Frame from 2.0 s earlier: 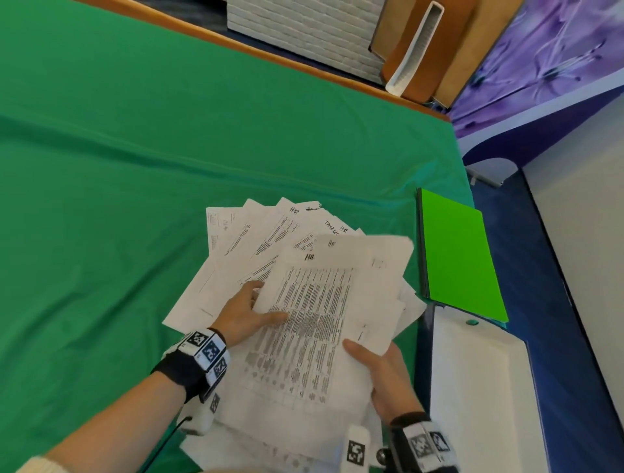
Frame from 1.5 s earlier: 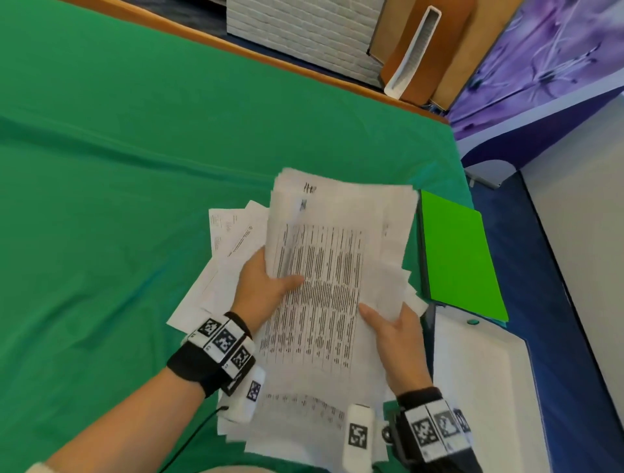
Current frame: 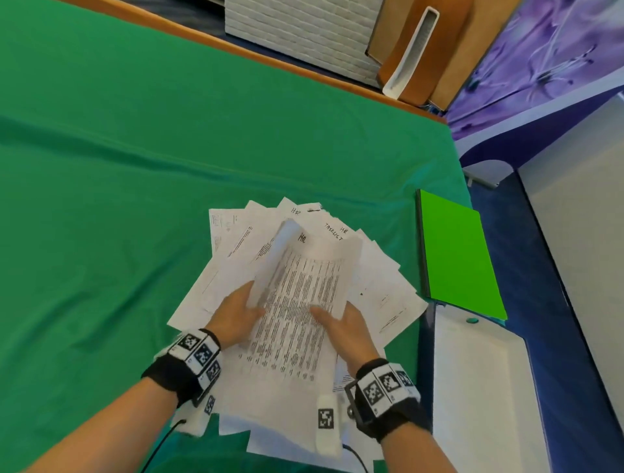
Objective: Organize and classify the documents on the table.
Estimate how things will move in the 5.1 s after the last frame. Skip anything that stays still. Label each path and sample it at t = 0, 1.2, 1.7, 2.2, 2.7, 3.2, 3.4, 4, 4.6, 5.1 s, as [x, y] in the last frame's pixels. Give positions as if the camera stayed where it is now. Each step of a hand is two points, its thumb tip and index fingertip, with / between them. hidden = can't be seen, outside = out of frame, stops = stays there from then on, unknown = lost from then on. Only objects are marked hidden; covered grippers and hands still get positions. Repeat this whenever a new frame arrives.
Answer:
stack of printed documents: [291, 327] [232, 325] [248, 326] [260, 328] [258, 324] [257, 320] stops
sheet labeled Tasklist: hidden [383, 252] [302, 316] [259, 325] [258, 320] stops
bunch of HR table sheets: hidden hidden [353, 315] [345, 321] [349, 302] [345, 306] [345, 305] [346, 302] [344, 287] [351, 277]
left hand: [267, 305]/[263, 283] [202, 315]/[199, 300] [237, 278]/[227, 289] [233, 313]/[234, 305] [227, 310]/[228, 303] [227, 304]/[226, 303] [228, 302]/[227, 304] [228, 304]/[228, 302] stops
right hand: [314, 305]/[317, 295] [408, 266]/[409, 263] [327, 327]/[333, 320] [363, 341]/[383, 342] [393, 309]/[399, 301] [361, 328]/[385, 316] [368, 331]/[387, 324] [368, 316]/[377, 315] [372, 282]/[393, 293] [351, 290]/[374, 294]

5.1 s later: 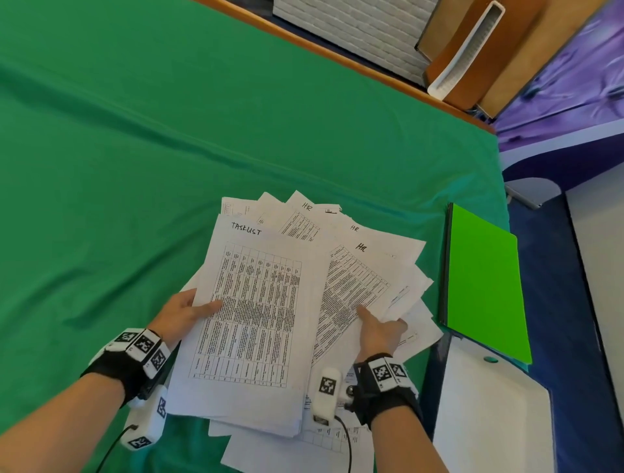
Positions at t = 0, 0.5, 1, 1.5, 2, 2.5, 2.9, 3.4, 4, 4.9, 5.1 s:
stack of printed documents: [251, 322] [252, 330] [236, 336] [269, 337] [366, 287] [402, 259] [354, 302] [358, 296] [353, 297] [387, 311] [383, 346]
sheet labeled Tasklist: [251, 320] [252, 325] [236, 330] hidden hidden hidden hidden hidden hidden hidden hidden
bunch of HR table sheets: [361, 293] [387, 279] [337, 299] [277, 327] [372, 289] [402, 266] hidden hidden hidden hidden hidden
fanned HR and Tasklist sheets: [297, 219] [297, 219] hidden hidden hidden hidden hidden hidden hidden [293, 265] [289, 276]
left hand: [220, 304]/[222, 300] [224, 312]/[226, 304] [224, 279]/[229, 290] [261, 327]/[263, 291] [315, 301]/[310, 257] [344, 272]/[313, 231] [348, 272]/[304, 217] [379, 230]/[329, 190] [347, 224]/[310, 199] [293, 270]/[272, 263] [230, 274]/[195, 258]
right hand: [358, 307]/[383, 315] [397, 309]/[404, 308] [336, 321]/[355, 322] [317, 331]/[324, 326] [392, 336]/[408, 310] [402, 322]/[423, 303] [396, 328]/[438, 294] [392, 308]/[398, 287] [362, 318]/[370, 303] [422, 338]/[429, 327] [411, 372]/[421, 360]

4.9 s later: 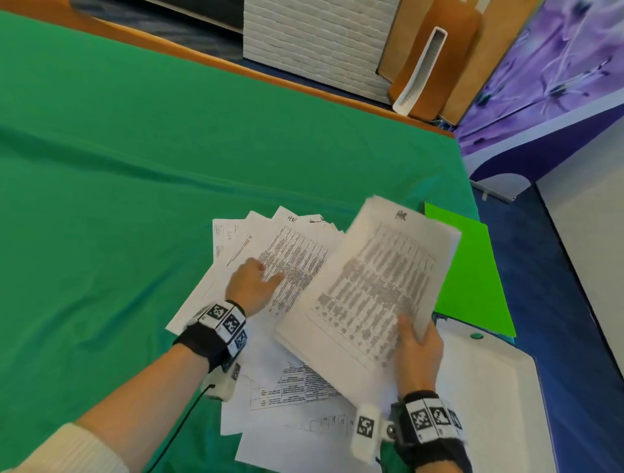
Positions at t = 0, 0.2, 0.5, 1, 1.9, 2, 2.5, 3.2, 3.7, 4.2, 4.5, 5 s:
stack of printed documents: [371, 297] [374, 333] [357, 349] [356, 360] [354, 276] [350, 286] [338, 301] [434, 267] [327, 341] [293, 353] [308, 273] [304, 265]
fanned HR and Tasklist sheets: [283, 268] [281, 281] [276, 281] [286, 284] [310, 275] [311, 285] [284, 306] [287, 328] [248, 322] hidden hidden hidden
left hand: [283, 271]/[264, 270] [227, 285]/[194, 275] [245, 290]/[213, 288] [246, 279]/[235, 276] [268, 290]/[260, 281] [269, 298]/[265, 293] [239, 303]/[244, 310] [244, 329]/[241, 322] [235, 291]/[226, 298] [274, 327]/[272, 308] [280, 272]/[279, 250] [260, 263]/[251, 241]
right hand: [403, 315]/[410, 306] [401, 351]/[410, 340] [383, 364]/[388, 357] [381, 374]/[387, 368] [432, 304]/[414, 288] [416, 296]/[415, 286] [411, 307]/[404, 300] [480, 288]/[461, 286] [381, 298]/[385, 293] [326, 324]/[333, 323] [352, 281]/[349, 271] [322, 296]/[330, 281]

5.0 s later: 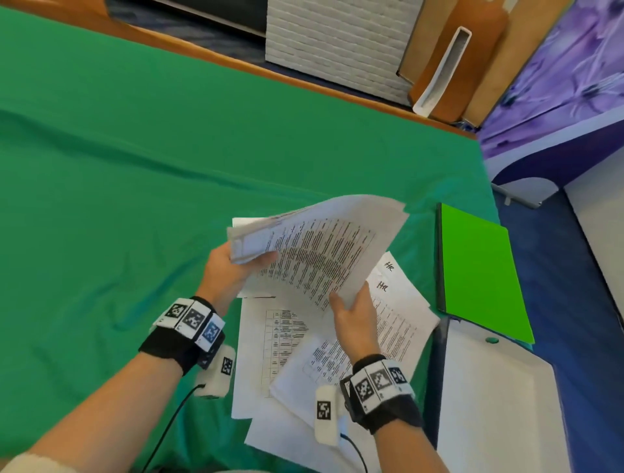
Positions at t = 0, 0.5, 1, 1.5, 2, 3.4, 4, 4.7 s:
stack of printed documents: [317, 258] [358, 335] [357, 365] [367, 345] [377, 271] [278, 318] [259, 322] [257, 320]
HR Admin form: [243, 237] [243, 237] [243, 237] [243, 237] [243, 237] [243, 237] [294, 230] [368, 187]
left hand: [274, 254]/[267, 233] [315, 307]/[307, 296] [330, 343]/[316, 329] [365, 338]/[371, 302] [318, 271]/[305, 240] [245, 311]/[242, 285] [232, 315]/[230, 292] [234, 292]/[232, 285]
right hand: [333, 289]/[342, 276] [398, 353]/[407, 350] [383, 372]/[394, 385] [395, 357]/[413, 366] [396, 308]/[406, 284] [311, 306]/[317, 299] [337, 266]/[355, 270] [414, 221]/[417, 221]

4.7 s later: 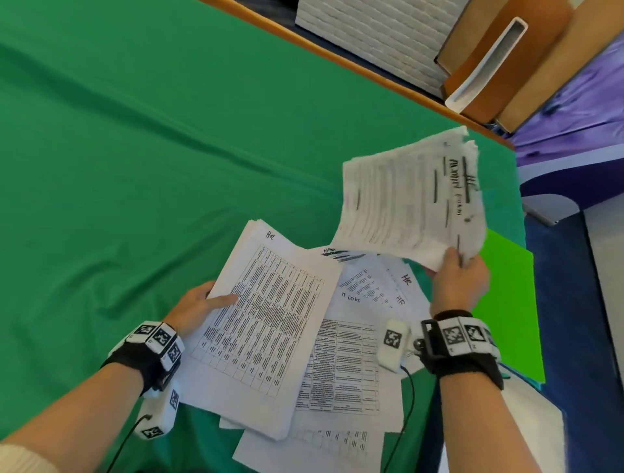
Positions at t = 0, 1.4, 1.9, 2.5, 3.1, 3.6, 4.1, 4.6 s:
stack of printed documents: [261, 327] [270, 346] [273, 350] [271, 350] [275, 349] [277, 356] [283, 353] [284, 336]
HR Admin form: [414, 205] [268, 356] [278, 361] hidden hidden hidden hidden hidden
single HR table sheet: [341, 371] [377, 370] [422, 364] [259, 370] [271, 363] [280, 363] hidden hidden
sheet labeled IT Logs: [317, 452] [317, 452] [317, 452] [317, 452] [353, 412] [416, 354] [302, 343] [297, 324]
bundle of HR sheets: [380, 288] [380, 288] [380, 288] [380, 288] [380, 288] [391, 312] [399, 331] [393, 323]
HR form with blacked-out lines: [341, 256] [341, 256] [341, 256] [341, 256] [341, 256] [341, 256] [341, 256] [355, 252]
left hand: [240, 294]/[238, 283] [247, 311]/[243, 297] [242, 311]/[244, 303] [262, 319]/[246, 304] [253, 319]/[243, 300] [261, 317]/[254, 300] [262, 326]/[259, 310] [253, 307]/[251, 296]
right hand: [452, 246]/[454, 245] [436, 338]/[436, 342] [509, 282]/[505, 268] [312, 297]/[326, 272] [370, 391]/[374, 386] [450, 350]/[449, 336] [362, 348]/[371, 352] [379, 355]/[380, 362]

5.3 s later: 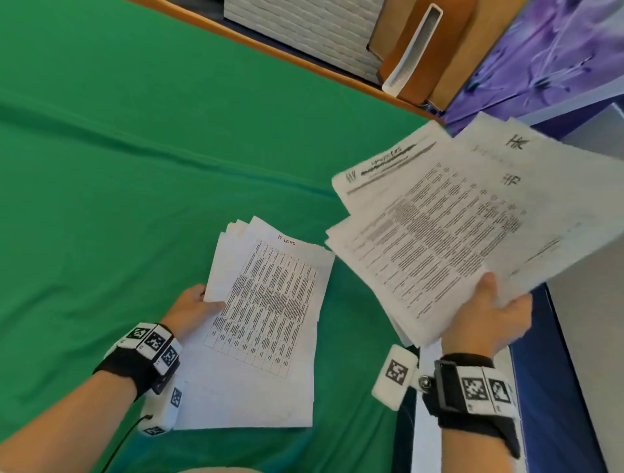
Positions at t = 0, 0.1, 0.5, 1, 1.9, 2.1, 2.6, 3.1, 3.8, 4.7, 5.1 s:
stack of printed documents: [255, 327] [258, 328] [230, 403] [230, 403] [260, 329] [262, 327] [309, 291] [312, 351] [317, 363] [344, 328] [343, 303]
sheet labeled IT Logs: [263, 310] [264, 312] hidden hidden [297, 252] [301, 248] [367, 236] hidden hidden hidden hidden
bundle of HR sheets: [463, 224] [443, 235] [313, 306] [381, 285] [269, 332] [273, 330] [313, 305] hidden hidden hidden hidden
HR form with blacked-out lines: [385, 171] [360, 165] [244, 234] [256, 279] hidden hidden hidden hidden hidden hidden hidden
left hand: [225, 305]/[223, 294] [230, 299]/[223, 298] [234, 254]/[225, 280] [217, 251]/[221, 263] [246, 285]/[225, 272] [253, 289]/[243, 281] [284, 287]/[266, 249] [302, 288]/[261, 226] [304, 196]/[269, 191] [254, 234]/[298, 234] [300, 307]/[276, 265]
right hand: [490, 274]/[497, 272] [464, 280]/[475, 272] [352, 327]/[350, 319] [411, 315]/[409, 304] [306, 302]/[308, 312] [305, 314]/[309, 311] [343, 308]/[355, 285] [357, 326]/[387, 300] [343, 340]/[362, 308] [345, 330]/[362, 305] [329, 337]/[347, 314]

